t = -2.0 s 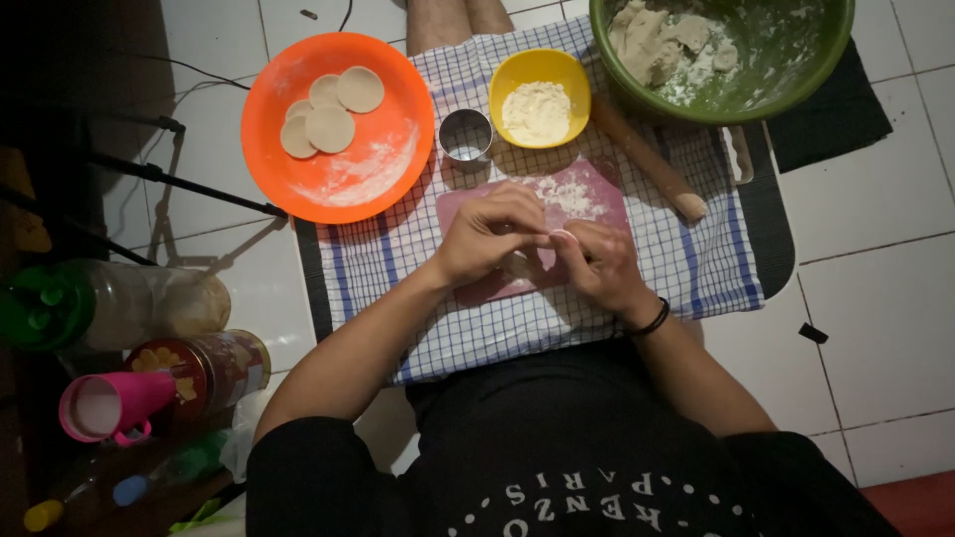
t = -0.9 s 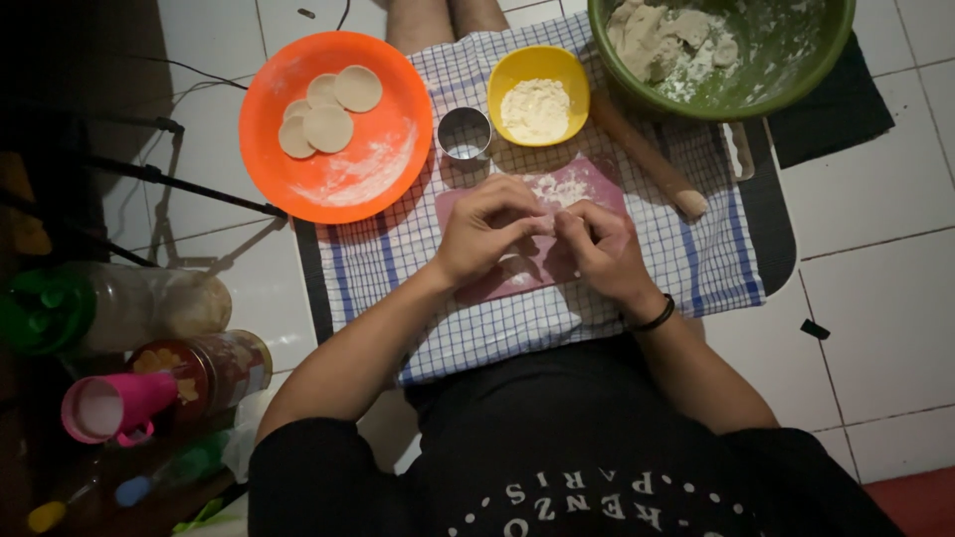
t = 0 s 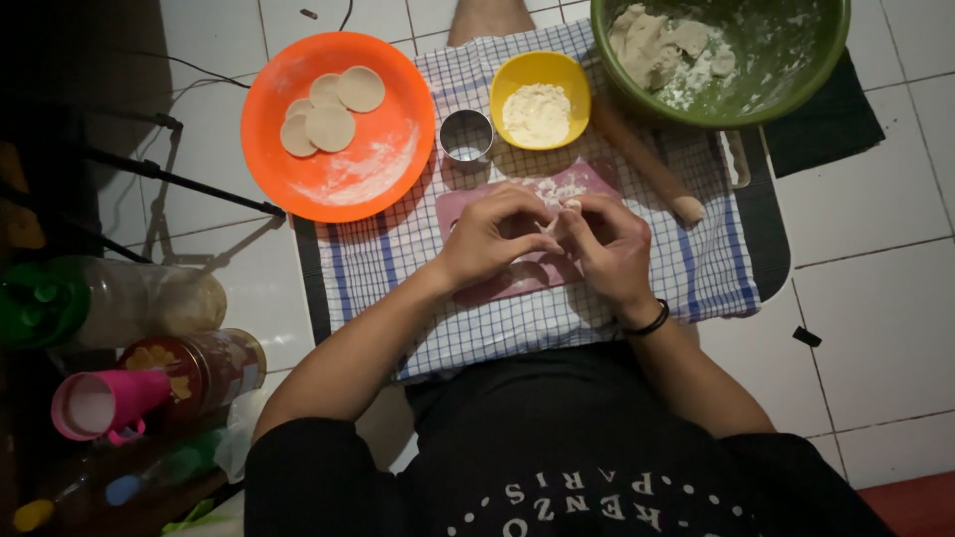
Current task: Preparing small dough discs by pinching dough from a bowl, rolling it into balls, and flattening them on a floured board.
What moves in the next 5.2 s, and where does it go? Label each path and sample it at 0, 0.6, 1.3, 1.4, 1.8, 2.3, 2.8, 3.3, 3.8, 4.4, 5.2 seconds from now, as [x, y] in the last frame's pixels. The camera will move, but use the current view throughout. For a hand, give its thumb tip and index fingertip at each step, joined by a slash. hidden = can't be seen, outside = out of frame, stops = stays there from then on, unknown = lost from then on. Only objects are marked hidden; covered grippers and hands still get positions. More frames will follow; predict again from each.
small crescent-shaped dough piece: [564, 210] [549, 220] [554, 230] [551, 232] [557, 226] [558, 238] [545, 225] [555, 203] [547, 212] stops
left hand: [555, 246]/[548, 223] [549, 231]/[543, 231] [543, 227]/[539, 237] [543, 228]/[536, 242] [541, 219]/[541, 231] [543, 226]/[544, 225] [540, 209]/[541, 212] [542, 210]/[541, 202] [546, 224]/[544, 215] [546, 220]/[544, 212] [540, 204]/[543, 207]
right hand: [566, 208]/[565, 204] [565, 212]/[563, 250] [563, 221]/[570, 261] [561, 219]/[568, 260] [560, 218]/[559, 249] [540, 232]/[551, 258] [537, 229]/[554, 240] [555, 212]/[561, 204] [547, 223]/[546, 218] [556, 220]/[555, 211] [541, 230]/[553, 183]

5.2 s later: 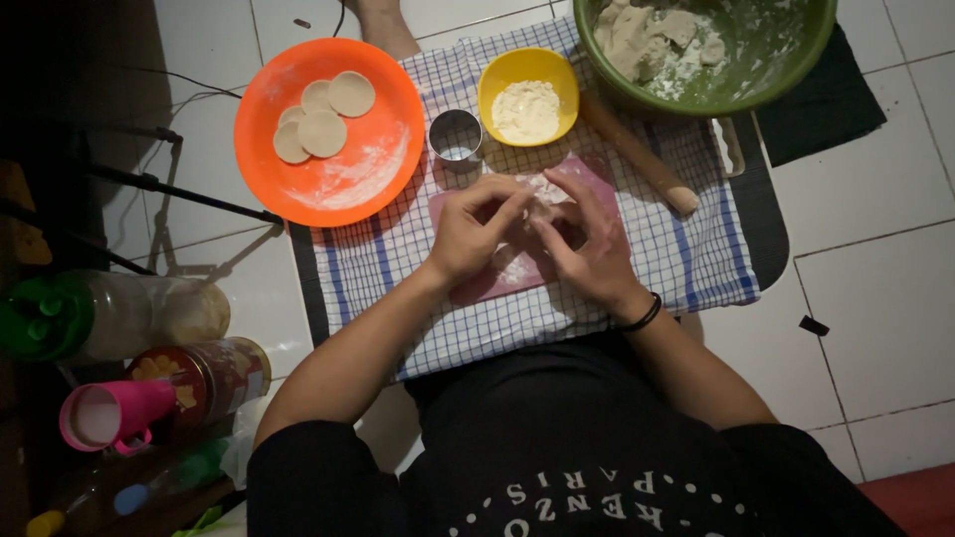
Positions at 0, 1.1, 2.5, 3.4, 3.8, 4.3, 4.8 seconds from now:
small crescent-shaped dough piece: [536, 206] [549, 205] [563, 195] stops
large dough lump: [625, 39] [625, 39] [625, 39] [625, 39] [625, 39] [645, 5] outside
flat dough chunk: hidden hidden hidden hidden hidden [610, 88] [663, 102]
left hand: [529, 200]/[533, 203] [536, 212]/[532, 209] [610, 73]/[616, 46] [619, 111]/[622, 50] [635, 4]/outside outside outside
right hand: [533, 226]/[543, 179] [545, 210]/[551, 189] [724, 13]/[700, 3] [688, 53]/[673, 48] [681, 57]/[674, 32] [627, 47]/[654, 30] [697, 67]/[713, 51]

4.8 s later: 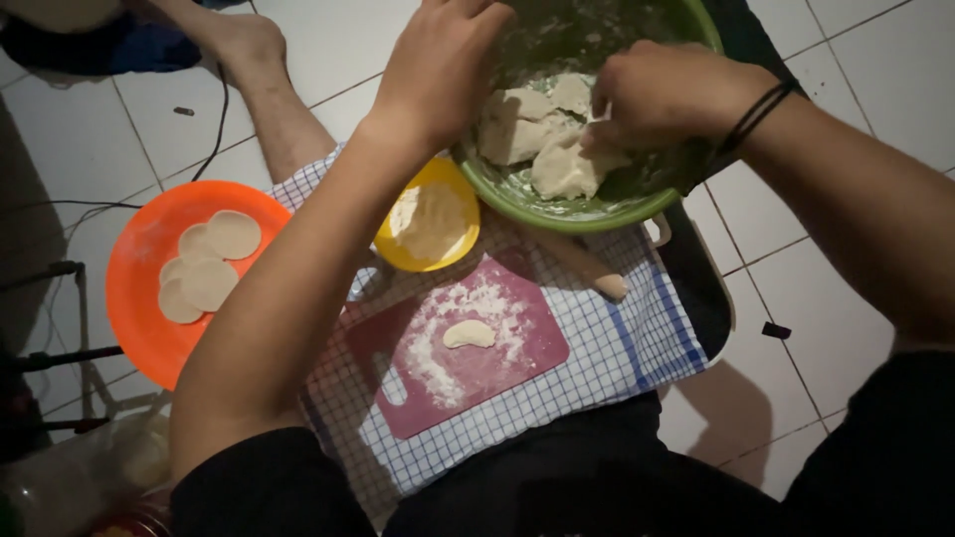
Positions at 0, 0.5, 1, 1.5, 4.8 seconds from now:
left hand: [490, 53]/[505, 23] [492, 57]/[506, 34] [508, 92]/[504, 81] [527, 125]/[497, 93] [518, 68]/[512, 81]
right hand: [593, 142]/[610, 114] [531, 89]/[536, 92] [530, 111]/[536, 98] [544, 121]/[536, 111] [484, 345]/[440, 318]

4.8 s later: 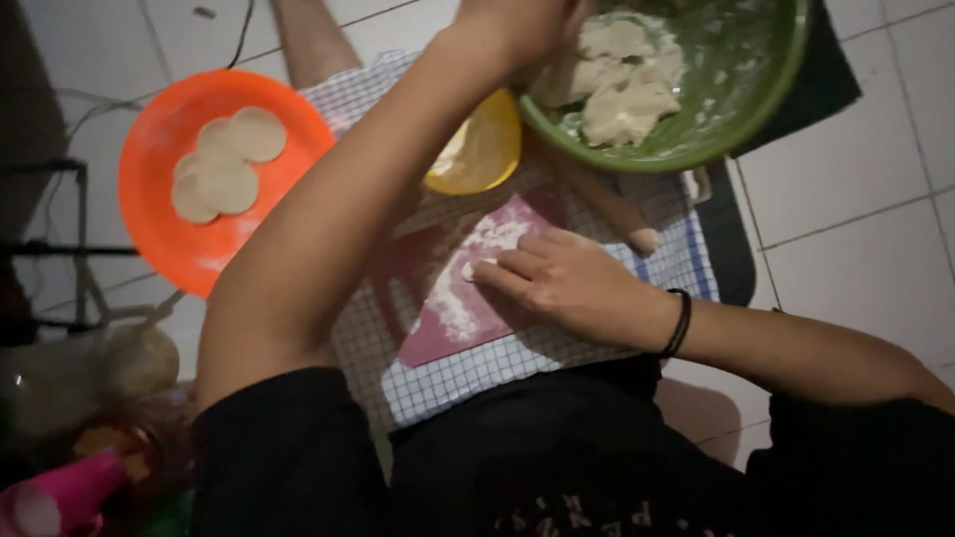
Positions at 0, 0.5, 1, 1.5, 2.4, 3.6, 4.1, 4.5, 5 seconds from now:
large dough lump: [564, 78] [564, 78] hidden hidden hidden outside [591, 28] [572, 38] [565, 48]
left hand: [580, 3]/[568, 19] [589, 73]/[574, 43] [577, 105]/[574, 65] [579, 105]/[575, 53] [518, 23]/[523, 1] outside outside outside [562, 11]/[534, 14]
right hand: [517, 293]/[475, 260] [524, 293]/[498, 269] [607, 161]/[585, 175] [653, 101]/[661, 80] [558, 71]/[560, 55] [604, 19]/outside [611, 29]/[575, 10] [643, 69]/[668, 66] [648, 103]/[668, 83]

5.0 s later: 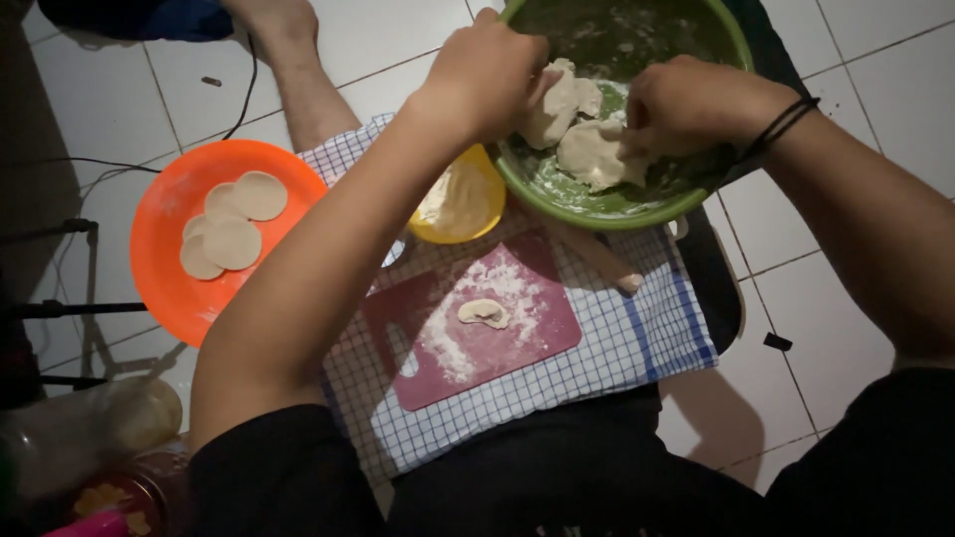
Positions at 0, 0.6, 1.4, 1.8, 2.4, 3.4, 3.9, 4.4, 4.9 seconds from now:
tiny pinch of dough: hidden hidden [606, 97] [599, 104] [609, 102] [646, 87] hidden hidden hidden
left hand: [547, 70]/[522, 73] [539, 69]/[525, 71] [613, 127]/[597, 137] [598, 134]/[589, 108] [609, 138]/[599, 135] [520, 80]/[509, 87] [448, 268]/[456, 268] [462, 285]/[466, 266] [472, 306]/[481, 296]
right hand: [631, 150]/[649, 131] [641, 144]/[648, 125] [609, 100]/[605, 86] [606, 117]/[613, 96] [605, 112]/[607, 97] [646, 108]/[638, 83] [507, 261]/[510, 278] [491, 294]/[523, 320] [478, 309]/[498, 309]

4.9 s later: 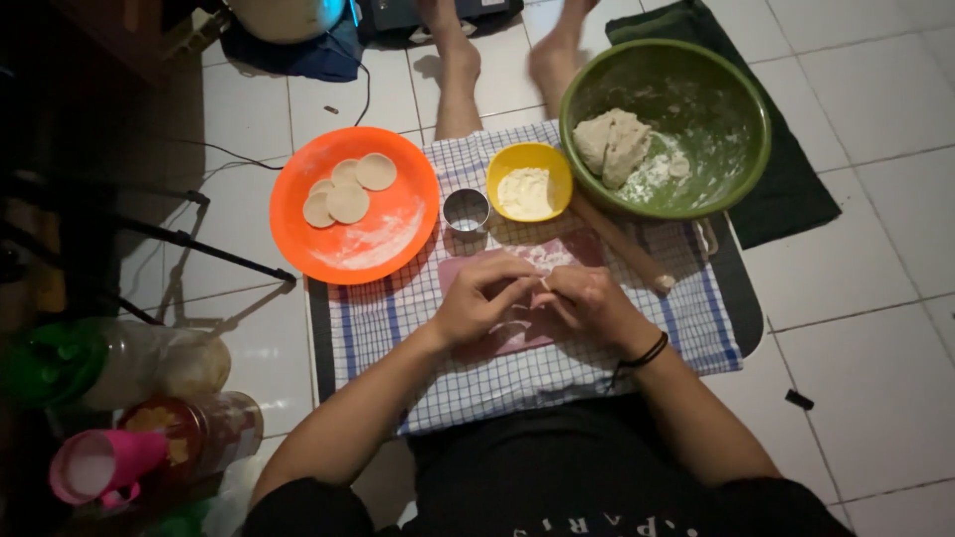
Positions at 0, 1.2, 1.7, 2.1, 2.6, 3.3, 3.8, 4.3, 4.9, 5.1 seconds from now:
left hand: [531, 284]/[539, 278] [537, 286]/[535, 284] [528, 276]/[540, 280] [535, 294]/[536, 287] [536, 288]/[533, 285] [536, 294]/[531, 293] [534, 287]/[534, 275] [528, 284]/[533, 278] [523, 264]/[529, 265] [525, 261]/[531, 257]
right hand: [534, 291]/[550, 296] [532, 292]/[544, 294] [538, 288]/[555, 303] [537, 292]/[550, 302] [536, 290]/[540, 293] [537, 298]/[541, 295] [536, 290]/[541, 292] [531, 290]/[537, 298] [551, 268]/[565, 294] [556, 255]/[562, 251]

